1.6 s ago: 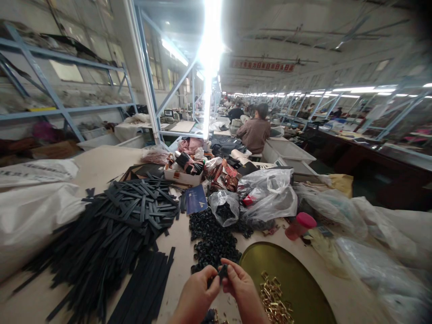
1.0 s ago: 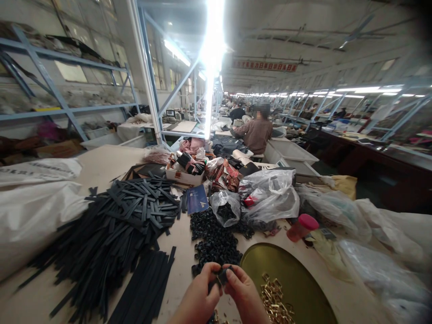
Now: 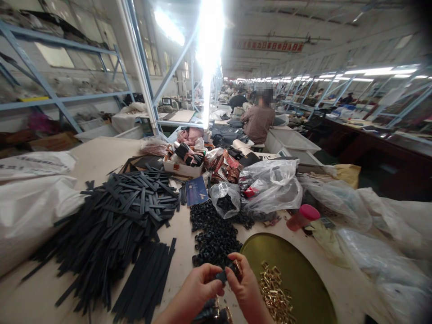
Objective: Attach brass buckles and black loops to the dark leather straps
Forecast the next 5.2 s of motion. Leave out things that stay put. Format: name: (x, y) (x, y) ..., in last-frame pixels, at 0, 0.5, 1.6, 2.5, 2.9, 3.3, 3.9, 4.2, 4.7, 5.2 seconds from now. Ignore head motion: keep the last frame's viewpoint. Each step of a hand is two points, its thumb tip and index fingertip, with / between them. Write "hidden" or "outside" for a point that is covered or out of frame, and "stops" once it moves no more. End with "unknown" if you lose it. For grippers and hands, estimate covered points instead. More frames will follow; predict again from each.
dark leather strap with buckle: (221, 276) (222, 296) (214, 287) stops
dark leather strap: (167, 265) (167, 265) (175, 277) (200, 241) (216, 252) (223, 279) (227, 279) (227, 277) (231, 261) (231, 265)
black loop: hidden hidden hidden hidden (233, 251) (241, 256) (232, 270) (229, 273) hidden hidden
left hand: (221, 285)/(225, 276) (223, 302)/(227, 304) (183, 260)/(180, 264) (194, 241)/(193, 246) (210, 270)/(207, 273) (219, 306)/(227, 280) (223, 282)/(224, 294) (222, 282)/(224, 295) (226, 271)/(225, 277) (226, 275)/(224, 286)
right hand: (225, 268)/(228, 266) (227, 287)/(222, 296) (228, 276)/(224, 275) (229, 264)/(225, 266) (234, 249)/(232, 244) (242, 255)/(243, 257) (237, 265)/(235, 264) (232, 272)/(232, 270) (227, 275)/(228, 277) (256, 250)/(257, 247)

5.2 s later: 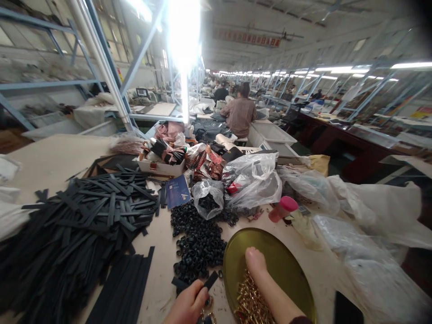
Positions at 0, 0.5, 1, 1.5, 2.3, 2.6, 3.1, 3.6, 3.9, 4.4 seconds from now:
dark leather strap: (206, 285) (194, 278) (197, 296) (198, 300) (195, 287) (184, 278) (188, 273) (195, 289) (192, 290) (194, 297)
brass buckle: hidden (201, 296) (202, 283) (194, 299) (187, 291) hidden hidden hidden hidden hidden
black loop: hidden hidden hidden hidden hidden hidden (193, 267) (197, 288) (195, 287) hidden
left hand: (206, 288)/(204, 301) (197, 287)/(197, 293) (194, 303)/(197, 314) (199, 303)/(195, 312) (195, 295)/(195, 288) (184, 279)/(185, 287) (188, 272)/(189, 283) (195, 290)/(195, 303) (192, 298)/(194, 289) (193, 297)/(190, 288)
right hand: (240, 250)/(241, 246) (197, 300)/(198, 294) (204, 287)/(206, 280) (202, 289)/(202, 297) (200, 288)/(198, 290) (199, 254)/(196, 254) (193, 259)/(194, 268) (197, 285)/(196, 287) (195, 288)/(195, 290) (199, 289)/(194, 296)

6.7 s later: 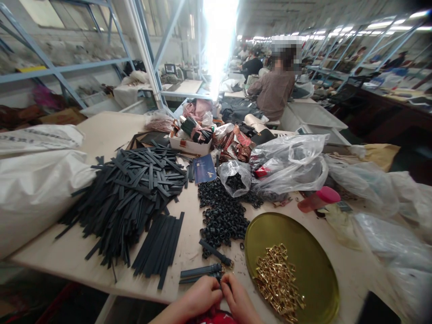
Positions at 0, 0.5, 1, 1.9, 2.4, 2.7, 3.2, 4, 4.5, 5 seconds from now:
dark leather strap: (220, 284) (201, 276) hidden hidden hidden hidden hidden hidden hidden hidden
dark leather strap: (175, 240) (180, 218) (181, 239) (216, 277) (225, 314) (233, 282) (235, 245) (239, 243) (238, 265) (248, 263)
black loop: hidden hidden hidden hidden hidden (248, 256) (246, 241) (243, 240) (241, 257) hidden
left hand: (225, 294)/(224, 305) (185, 227)/(182, 223) (190, 227)/(187, 225) (201, 243)/(202, 237) (217, 277)/(219, 275) (235, 267)/(241, 265) (230, 256)/(237, 254) (227, 251)/(230, 256) (227, 262)/(227, 270) (231, 258)/(232, 262)
right hand: (224, 283)/(222, 288) (224, 264)/(221, 261) (232, 246)/(229, 245) (247, 266)/(245, 258) (253, 257)/(251, 253) (248, 251)/(243, 243) (248, 238)/(244, 237) (247, 238)/(243, 233) (245, 249)/(245, 259) (236, 256)/(237, 264)

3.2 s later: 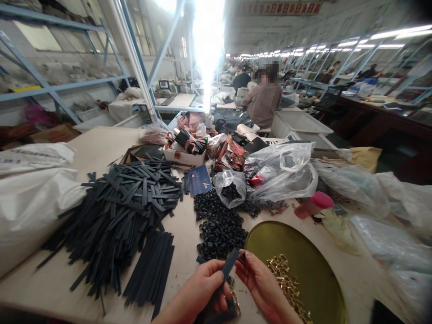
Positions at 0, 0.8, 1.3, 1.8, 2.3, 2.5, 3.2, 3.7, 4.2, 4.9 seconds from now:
dark leather strap: (227, 267) (232, 262) (231, 284) (239, 282) (231, 258) (234, 258) (234, 265) (227, 274) (228, 278) (236, 282)
brass buckle: hidden hidden hidden hidden hidden (272, 258) (237, 262) (235, 272) (235, 264) (227, 273)
black loop: (243, 257) (240, 255) (239, 275) hidden hidden hidden hidden hidden hidden hidden
left hand: (227, 275)/(234, 272) (223, 269)/(228, 274) (224, 283)/(225, 291) (228, 277)/(230, 281) (225, 258)/(223, 268) (227, 257)/(225, 266) (236, 261)/(234, 267) (231, 272)/(229, 277) (230, 275)/(231, 282) (230, 276)/(227, 287)
right hand: (245, 253)/(241, 252) (243, 253)/(239, 247) (242, 266)/(243, 277) (233, 275)/(235, 283) (276, 259)/(273, 259) (272, 258)/(272, 257) (236, 259)/(235, 263) (234, 275)/(232, 267) (238, 264)/(238, 260) (233, 275)/(234, 280)

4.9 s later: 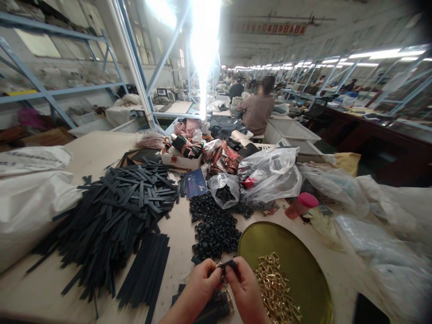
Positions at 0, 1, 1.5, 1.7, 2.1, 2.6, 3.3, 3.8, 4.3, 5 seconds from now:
dark leather strap: (226, 266) (211, 251) (219, 253) (221, 263) (225, 272) (223, 264) (225, 260) (222, 266) (221, 275) (220, 300)
brass buckle: (220, 265) hidden hidden hidden hidden (219, 265) (225, 261) (224, 261) (236, 266) hidden
black loop: hidden (230, 239) (224, 251) (225, 260) (226, 270) hidden hidden hidden hidden hidden
left hand: (223, 268)/(219, 278) (211, 251)/(210, 257) (219, 255)/(217, 262) (221, 263)/(219, 270) (221, 274)/(223, 283) (219, 272)/(222, 263) (220, 264)/(217, 267) (224, 265)/(219, 267) (220, 284)/(226, 275) (219, 309)/(228, 294)
right hand: (225, 266)/(226, 272) (229, 242)/(227, 242) (225, 244)/(219, 251) (226, 255)/(219, 259) (229, 264)/(217, 268) (227, 262)/(222, 267) (221, 271)/(216, 267) (227, 261)/(225, 263) (225, 267)/(228, 266) (223, 291)/(223, 296)

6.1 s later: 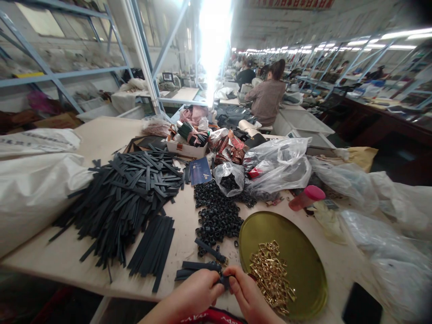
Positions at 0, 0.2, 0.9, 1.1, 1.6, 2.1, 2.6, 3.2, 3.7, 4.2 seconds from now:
dark leather strap with buckle: (210, 250) (210, 250) (210, 250) (210, 250) (219, 254) hidden hidden hidden hidden hidden
dark leather strap: (224, 282) (225, 285) (215, 300) (213, 302) (205, 289) hidden hidden hidden hidden hidden
bunch of buckled dark straps: (196, 270) (196, 270) (196, 270) (196, 270) (206, 265) (212, 267) (210, 284) (214, 317) outside outside
left hand: (223, 287)/(221, 302) (224, 289)/(227, 304) (222, 283)/(221, 296) (223, 290)/(222, 302) (214, 253)/(216, 253) (208, 298)/(210, 264) (216, 304)/(210, 269) (218, 303)/(215, 273) outside (75, 318)/(77, 314)
right hand: (230, 279)/(223, 277) (228, 285)/(222, 284) (231, 280)/(223, 280) (228, 280)/(220, 281) (226, 273)/(222, 272) (226, 275)/(224, 267) (228, 280)/(227, 268) (229, 292)/(231, 274) unknown

